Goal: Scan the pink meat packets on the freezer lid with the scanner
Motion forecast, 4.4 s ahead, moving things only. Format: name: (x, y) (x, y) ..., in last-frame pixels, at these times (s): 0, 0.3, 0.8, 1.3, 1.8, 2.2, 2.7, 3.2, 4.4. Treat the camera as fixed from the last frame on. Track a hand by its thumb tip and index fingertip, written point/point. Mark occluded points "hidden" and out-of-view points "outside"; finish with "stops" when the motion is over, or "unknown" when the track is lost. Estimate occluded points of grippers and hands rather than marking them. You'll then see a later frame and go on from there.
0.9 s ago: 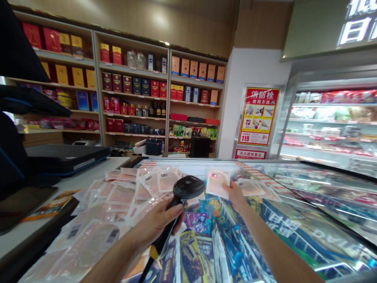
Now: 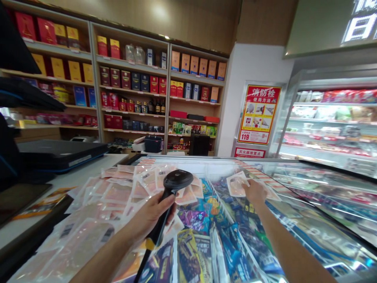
black and yellow barcode scanner: (169, 198) (171, 199) (161, 194) (137, 185) (141, 188) (166, 200) (173, 204) (170, 203) (158, 194)
pink meat packet: hidden hidden hidden (168, 181) (180, 180) (212, 182) (213, 183) (215, 184) (232, 184)
left hand: (176, 195)/(174, 203) (177, 196)/(175, 205) (169, 190)/(166, 200) (147, 177)/(145, 187) (151, 179)/(149, 190) (175, 193)/(172, 206) (182, 202)/(178, 211) (180, 199)/(175, 209) (168, 188)/(164, 199)
right hand: (244, 184)/(245, 183) (243, 186)/(246, 184) (198, 186)/(197, 190) (178, 180)/(181, 186) (189, 180)/(190, 182) (219, 183)/(221, 184) (221, 183)/(221, 184) (224, 184)/(224, 184) (232, 181)/(235, 179)

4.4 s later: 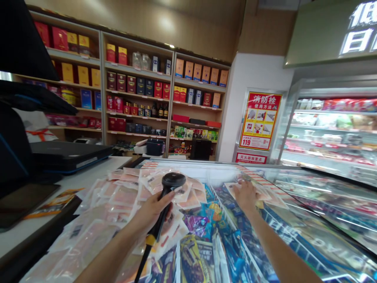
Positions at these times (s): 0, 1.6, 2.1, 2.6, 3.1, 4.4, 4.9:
black and yellow barcode scanner: (166, 197) (166, 200) (173, 201) (173, 203) (174, 203) (156, 194) (147, 191)
pink meat packet: hidden (207, 191) (211, 186) (213, 185) (215, 185) (232, 192) (232, 192)
left hand: (176, 191)/(172, 202) (175, 195)/(172, 202) (181, 201)/(175, 208) (179, 197)/(177, 207) (181, 197)/(178, 206) (166, 186)/(162, 198) (158, 182)/(154, 192)
right hand: (236, 186)/(239, 184) (213, 191)/(213, 191) (220, 184)/(218, 184) (221, 185)/(219, 184) (224, 184)/(222, 184) (201, 196)/(201, 198) (192, 188)/(192, 189)

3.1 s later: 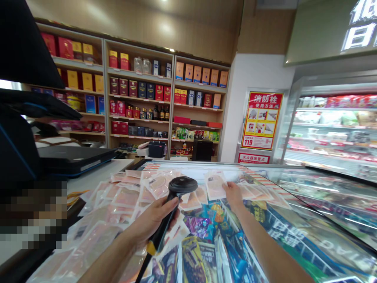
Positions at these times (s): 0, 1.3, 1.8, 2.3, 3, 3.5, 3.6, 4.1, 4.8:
black and yellow barcode scanner: (173, 204) (156, 195) (147, 192) (150, 193) (153, 193) (168, 202) (169, 203) (174, 206) (164, 198)
pink meat packet: (216, 186) (233, 193) (233, 193) (233, 193) (233, 193) hidden hidden hidden hidden
pink meat packet: hidden (192, 200) (190, 200) (193, 204) (199, 212) (212, 188) (212, 188) (213, 188) (229, 192)
left hand: (180, 197)/(178, 207) (165, 187)/(163, 199) (158, 183)/(154, 194) (160, 184)/(157, 193) (163, 185)/(161, 197) (177, 196)/(174, 205) (178, 196)/(173, 207) (182, 201)/(179, 210) (174, 192)/(173, 201)
right hand: (225, 184)/(223, 185) (202, 197)/(202, 199) (193, 189)/(193, 190) unknown

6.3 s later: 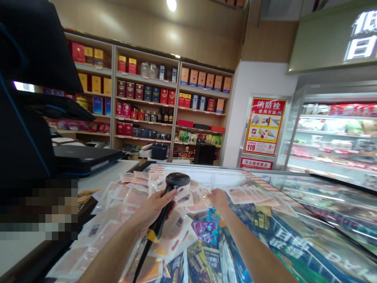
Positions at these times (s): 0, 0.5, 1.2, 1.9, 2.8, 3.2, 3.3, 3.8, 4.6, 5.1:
black and yellow barcode scanner: (168, 197) (181, 204) (183, 206) (177, 203) (172, 204) (153, 222) (151, 224) (154, 238) (168, 234) (129, 238)
pink meat packet: (203, 198) (222, 190) (222, 191) (224, 190) (232, 197) (232, 197) (232, 197) hidden hidden hidden
pink meat packet: hidden (201, 203) (201, 203) (201, 203) (202, 206) (200, 210) (202, 208) (210, 202) (211, 198) (219, 195)
left hand: (178, 190)/(175, 200) (190, 199)/(185, 207) (192, 202)/(187, 210) (187, 197)/(181, 206) (181, 197)/(177, 207) (162, 215)/(161, 225) (160, 218)/(160, 227) (162, 230)/(161, 240) (175, 224)/(175, 232) (141, 226)/(141, 235)
right hand: (210, 194)/(211, 194) (231, 187)/(230, 188) (232, 187)/(230, 188) (233, 185)/(232, 186) (203, 198)/(206, 200) (199, 203)/(202, 203) (203, 200)/(204, 205) (215, 195)/(214, 198) (215, 194)/(214, 195) (224, 189)/(223, 190)

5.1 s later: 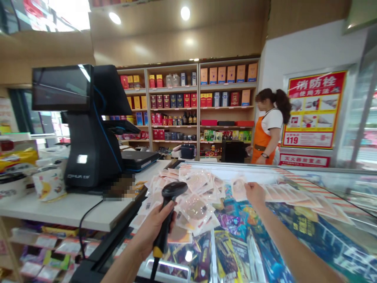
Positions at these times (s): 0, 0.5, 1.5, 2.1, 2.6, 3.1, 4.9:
black and yellow barcode scanner: (168, 208) (140, 220) (193, 200) (130, 213) (107, 242) (125, 237) (136, 216)
pink meat packet: (240, 189) (248, 193) stops
pink meat packet: (194, 209) (194, 209) hidden (194, 208) (191, 209) (183, 177) (181, 171)
left hand: (175, 202)/(176, 208) (146, 211)/(148, 218) (162, 217)/(159, 208) (132, 212)/(135, 219) (109, 232)/(114, 239) (124, 229)/(131, 239) (138, 209)/(141, 221)
right hand: (247, 185)/(246, 186) (255, 190)/(257, 186) (189, 190)/(189, 195) (195, 209)/(198, 198) (194, 196)/(197, 199) (189, 184)/(191, 180) (195, 170)/(196, 167)

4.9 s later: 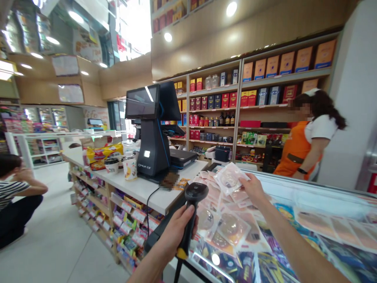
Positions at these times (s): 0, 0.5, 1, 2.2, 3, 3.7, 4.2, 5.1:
black and yellow barcode scanner: (191, 211) (201, 188) (194, 193) (184, 201) (183, 201) (187, 198) (187, 199) (179, 205)
pink meat packet: (230, 178) (271, 200) (304, 218) (301, 215) (301, 215) (301, 215) (301, 215) hidden
left hand: (194, 206)/(195, 216) (202, 181)/(203, 189) (197, 187)/(199, 194) (184, 196)/(188, 202) (183, 195)/(187, 202) (190, 194)/(193, 198) (188, 194)/(191, 199) (181, 199)/(186, 203)

